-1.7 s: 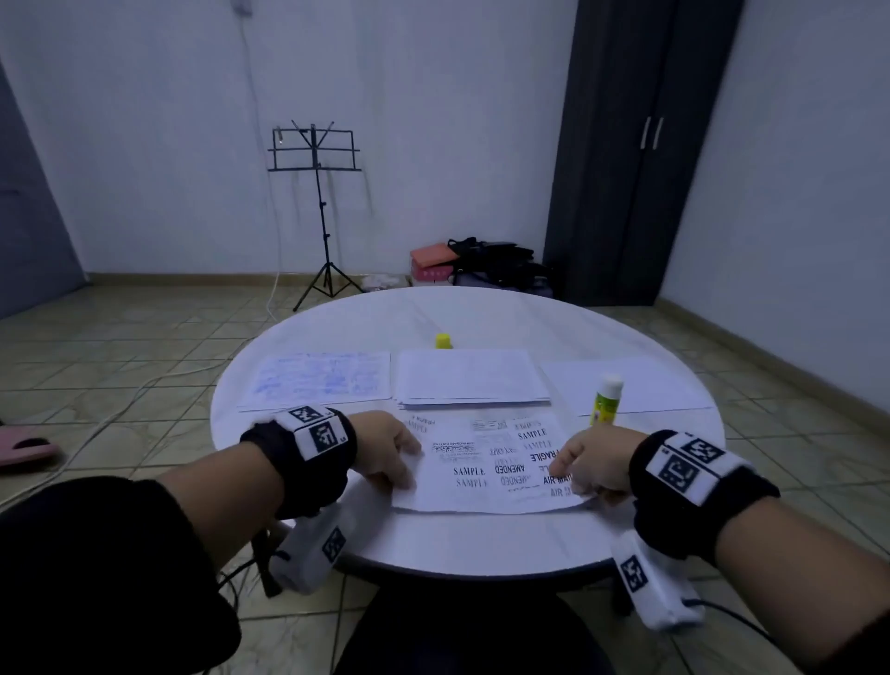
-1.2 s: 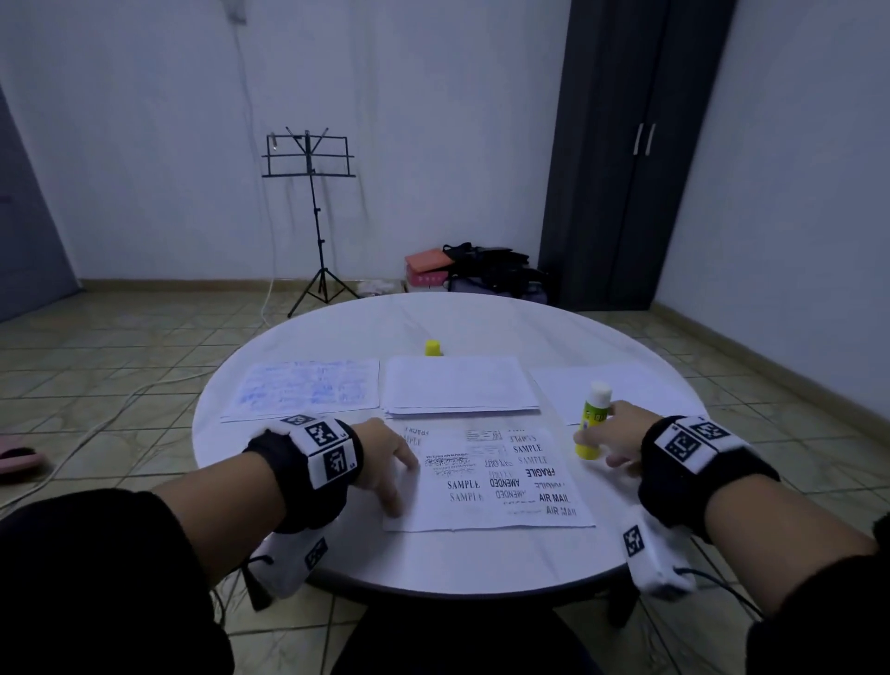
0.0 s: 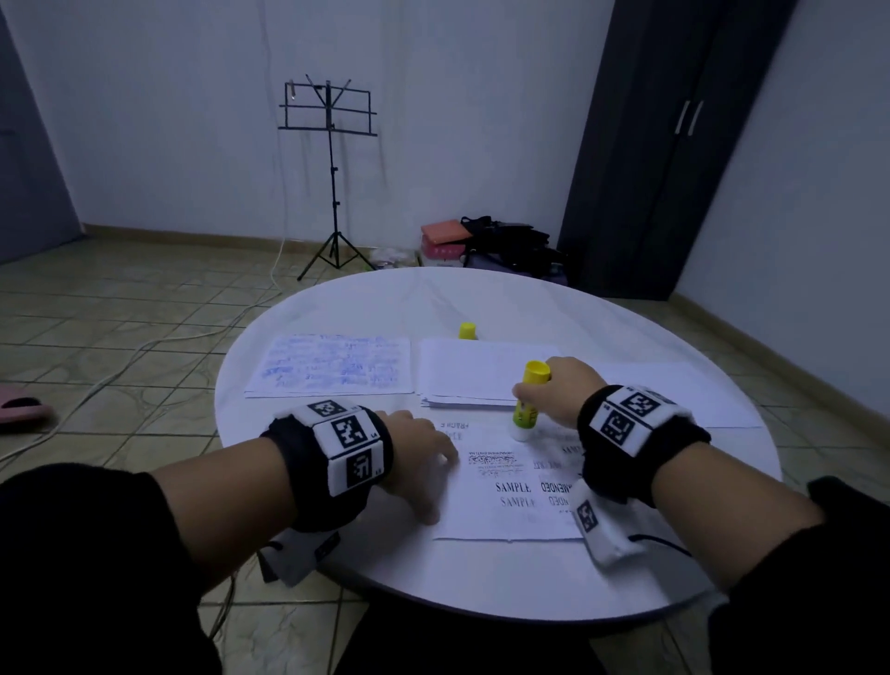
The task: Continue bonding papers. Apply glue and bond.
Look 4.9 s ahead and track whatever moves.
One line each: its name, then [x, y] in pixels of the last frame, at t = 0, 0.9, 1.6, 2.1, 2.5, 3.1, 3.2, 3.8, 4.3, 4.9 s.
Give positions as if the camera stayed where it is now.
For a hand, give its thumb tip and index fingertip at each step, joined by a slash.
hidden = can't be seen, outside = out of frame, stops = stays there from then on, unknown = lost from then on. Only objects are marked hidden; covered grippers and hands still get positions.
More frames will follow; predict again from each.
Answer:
yellow glue stick: [528, 399] [457, 464] [643, 438] [633, 444] [655, 441] stops
left hand: [441, 516]/[457, 456] [441, 524]/[445, 452] [436, 536]/[456, 448] [438, 535]/[477, 452] [441, 536]/[481, 453] [444, 521]/[470, 458] [446, 508]/[468, 457] [594, 385]/[568, 364] [595, 389]/[589, 376] [605, 386]/[601, 341]
right hand: [518, 388]/[542, 395] [436, 452]/[462, 456] [623, 426]/[641, 436] [611, 432]/[635, 442] [663, 458]/[657, 437] [645, 472]/[644, 453] [667, 467]/[650, 445] [664, 410]/[645, 394] [651, 423]/[628, 413] [653, 411]/[640, 408]

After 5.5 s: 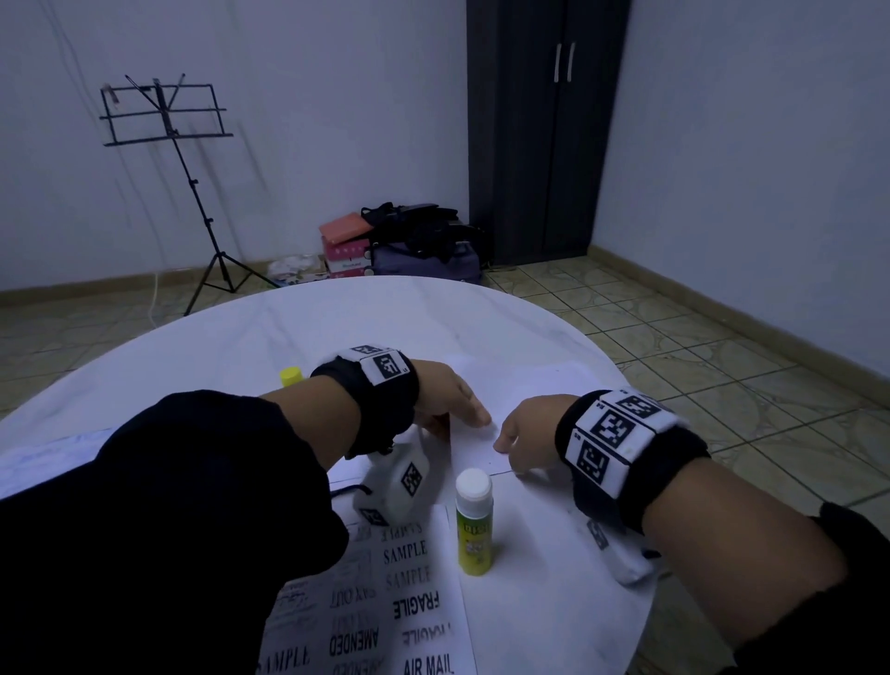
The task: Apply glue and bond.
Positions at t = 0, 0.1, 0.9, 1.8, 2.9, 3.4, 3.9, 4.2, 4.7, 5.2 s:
blank white sheet: [521, 392] [524, 390] [528, 399] [353, 380] outside outside outside outside outside outside
left hand: [478, 425]/[487, 422] [469, 431]/[483, 424] [456, 425]/[472, 413] [249, 436]/[288, 369] outside outside/[202, 669] outside/[202, 671] outside/[207, 667] outside/[212, 656] [278, 663]/[281, 563]
right hand: [516, 454]/[508, 443] [517, 451]/[508, 438] [571, 478]/[585, 477] [514, 318]/[523, 373] outside outside outside outside outside/[476, 667] outside/[449, 620]

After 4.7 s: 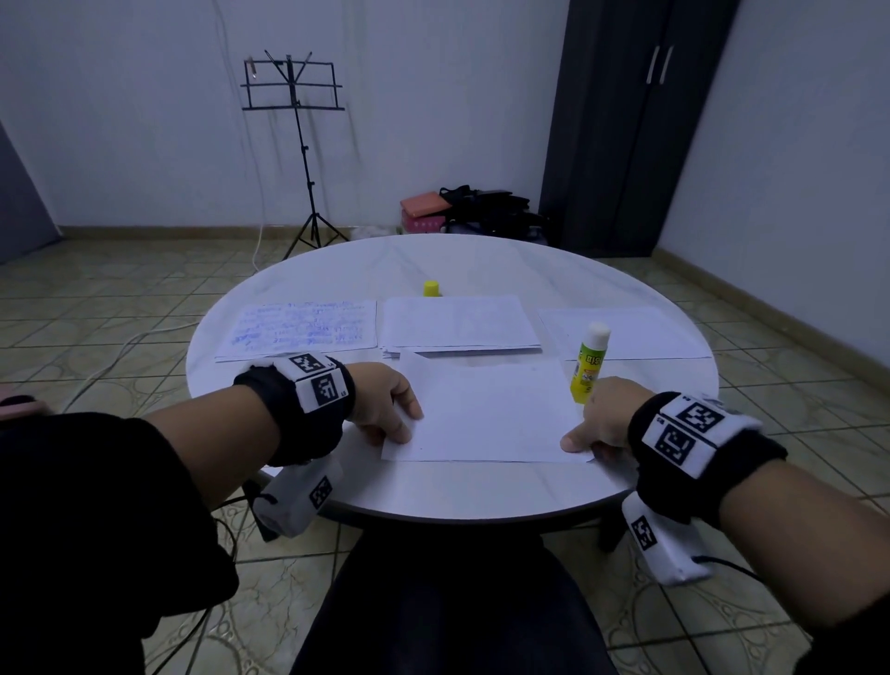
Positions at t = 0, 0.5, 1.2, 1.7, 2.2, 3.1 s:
left hand: [407, 434]/[417, 415] [467, 414]/[454, 377] [390, 455]/[398, 370] [389, 461]/[393, 397] [408, 440]/[411, 373] [391, 397]/[423, 376]
right hand: [563, 445]/[593, 427] [565, 442]/[566, 419] [574, 444]/[560, 419] [424, 447]/[417, 389] [549, 457]/[535, 411] [556, 455]/[541, 419]

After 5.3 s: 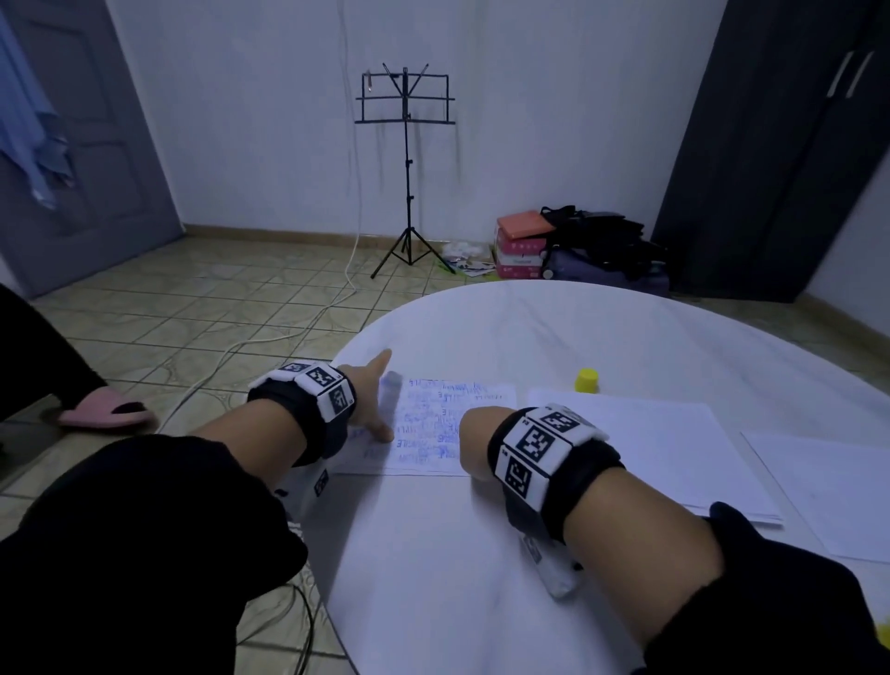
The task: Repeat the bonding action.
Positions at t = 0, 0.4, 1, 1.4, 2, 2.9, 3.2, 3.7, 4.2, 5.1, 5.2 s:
yellow glue stick: [883, 635] [883, 635] [883, 635] [883, 635] [883, 635] [883, 635] [883, 635] outside [634, 524] [748, 586] [672, 609]
sheet with blue handwriting: [431, 425] [427, 425] [429, 424] [433, 412] [435, 404] [682, 674] outside outside stops
left hand: [392, 443]/[379, 346] [381, 427]/[346, 380] [389, 410]/[385, 414] [384, 403]/[372, 411] [370, 412]/[373, 414] [499, 571]/[502, 439] outside/[584, 585] outside/[613, 619] outside/[602, 630] outside/[580, 604] outside/[575, 603]

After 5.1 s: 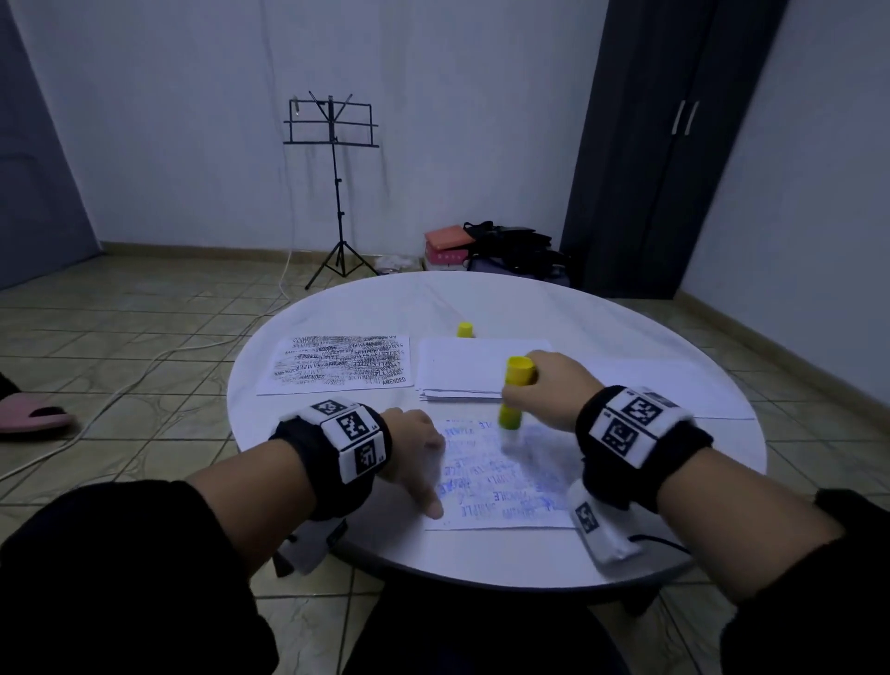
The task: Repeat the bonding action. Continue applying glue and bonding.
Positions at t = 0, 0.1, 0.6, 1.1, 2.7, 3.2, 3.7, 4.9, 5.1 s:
yellow glue stick: [515, 398] [468, 413] [495, 470] [606, 425] [639, 426] stops
blank white sheet: [665, 383] [665, 383] [665, 383] [665, 383] [665, 383] [665, 383] [642, 373] [658, 372] [662, 368]
left hand: [445, 509]/[436, 452] [441, 517]/[433, 451] [436, 528]/[442, 446] [430, 537]/[472, 448] [566, 385]/[555, 364] [591, 379]/[583, 332] [605, 378]/[608, 327] [600, 382]/[615, 375] [593, 376]/[611, 366]
right hand: [504, 390]/[519, 387] [458, 405]/[480, 404] [485, 464]/[503, 458] [597, 418]/[616, 419] [671, 413]/[646, 399] unknown

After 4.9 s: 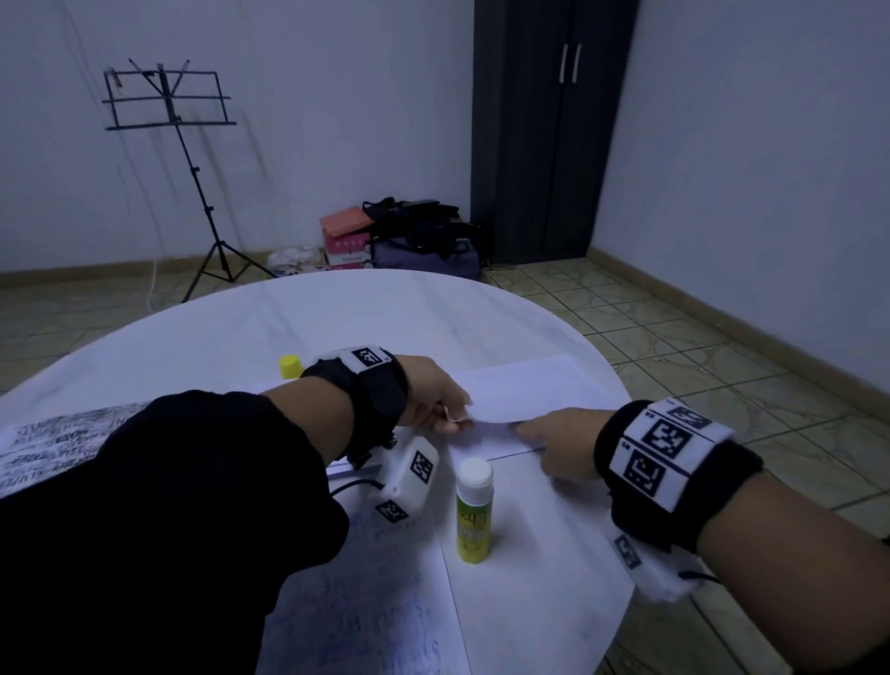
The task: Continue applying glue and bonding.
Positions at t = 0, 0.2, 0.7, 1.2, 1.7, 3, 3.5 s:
blank white sheet: [526, 391] [527, 386] [385, 344] [165, 630] outside outside outside
left hand: [451, 422]/[469, 409] [440, 415]/[462, 398] [325, 386]/[356, 337] [136, 561]/[161, 539] outside outside/[178, 668] outside/[177, 670]
right hand: [544, 450]/[526, 450] [573, 450]/[567, 423] [545, 281]/[531, 358] [424, 519]/[441, 513] [421, 639]/[463, 633] [434, 651]/[460, 637] [440, 649]/[467, 639]

